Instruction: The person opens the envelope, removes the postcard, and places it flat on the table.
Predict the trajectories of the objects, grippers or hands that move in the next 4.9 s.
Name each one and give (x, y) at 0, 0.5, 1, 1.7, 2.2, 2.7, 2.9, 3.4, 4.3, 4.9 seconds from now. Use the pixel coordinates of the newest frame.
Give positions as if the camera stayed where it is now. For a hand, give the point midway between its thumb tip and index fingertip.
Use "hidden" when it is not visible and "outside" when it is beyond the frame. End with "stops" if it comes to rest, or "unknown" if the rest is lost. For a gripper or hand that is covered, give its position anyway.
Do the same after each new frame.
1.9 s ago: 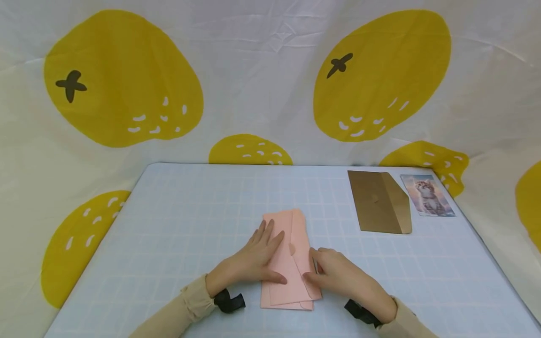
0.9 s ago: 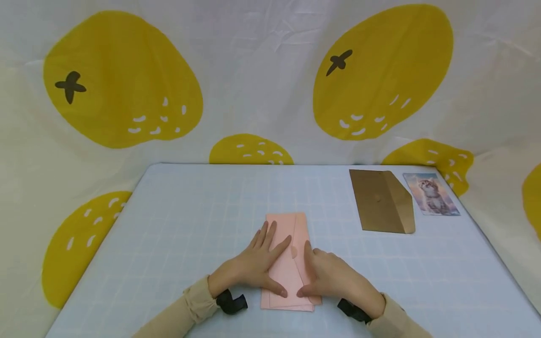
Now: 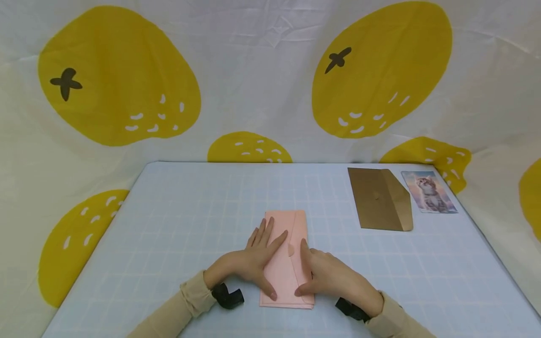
left hand: (283, 264) (282, 265) (284, 266) (284, 266) (284, 267) (284, 266) (283, 267) (284, 271) (284, 280) (301, 266)
right hand: (299, 268) (297, 268) (297, 268) (297, 266) (306, 264) (314, 269) (313, 270) stops

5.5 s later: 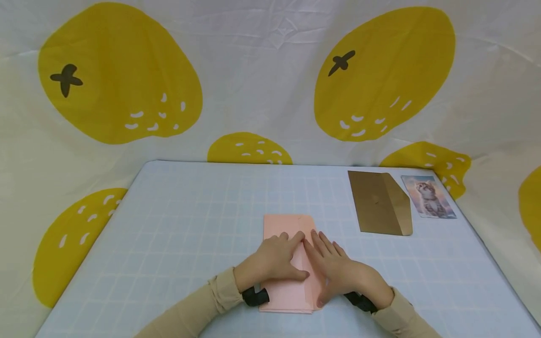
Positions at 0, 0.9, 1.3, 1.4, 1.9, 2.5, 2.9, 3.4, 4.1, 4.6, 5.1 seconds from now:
left hand: (306, 258) (306, 258) (304, 256) (304, 256) (306, 259) (306, 254) (306, 254) (306, 253) (306, 252) (302, 249) (302, 245)

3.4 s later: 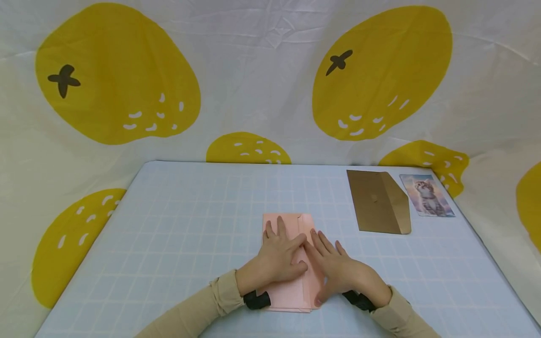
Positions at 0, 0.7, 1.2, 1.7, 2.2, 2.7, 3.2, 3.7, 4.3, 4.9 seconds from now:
dark green postcard with white text: hidden hidden hidden hidden (304, 261) (309, 260) (309, 259) (310, 259) (310, 260) (316, 259)

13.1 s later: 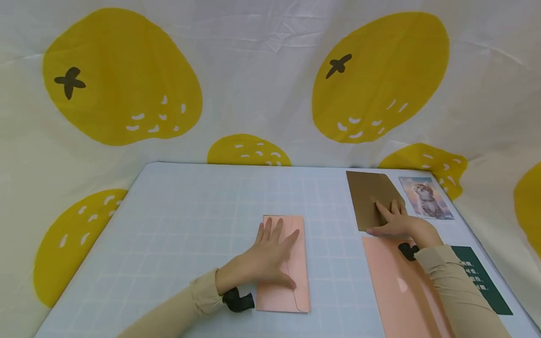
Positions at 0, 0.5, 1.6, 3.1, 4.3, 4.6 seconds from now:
right hand: (375, 217) (377, 216) (296, 265) (287, 269) (313, 258) (308, 267)

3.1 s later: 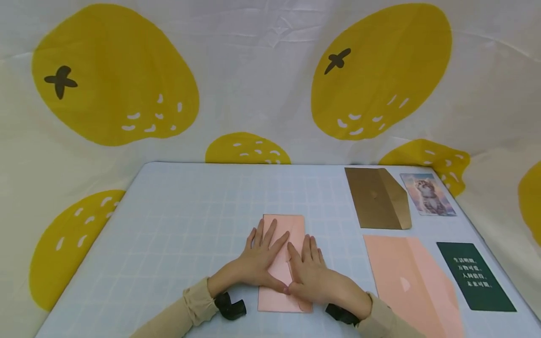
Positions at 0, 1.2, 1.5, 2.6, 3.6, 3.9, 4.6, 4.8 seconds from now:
right hand: (287, 269) (313, 258) (309, 267) stops

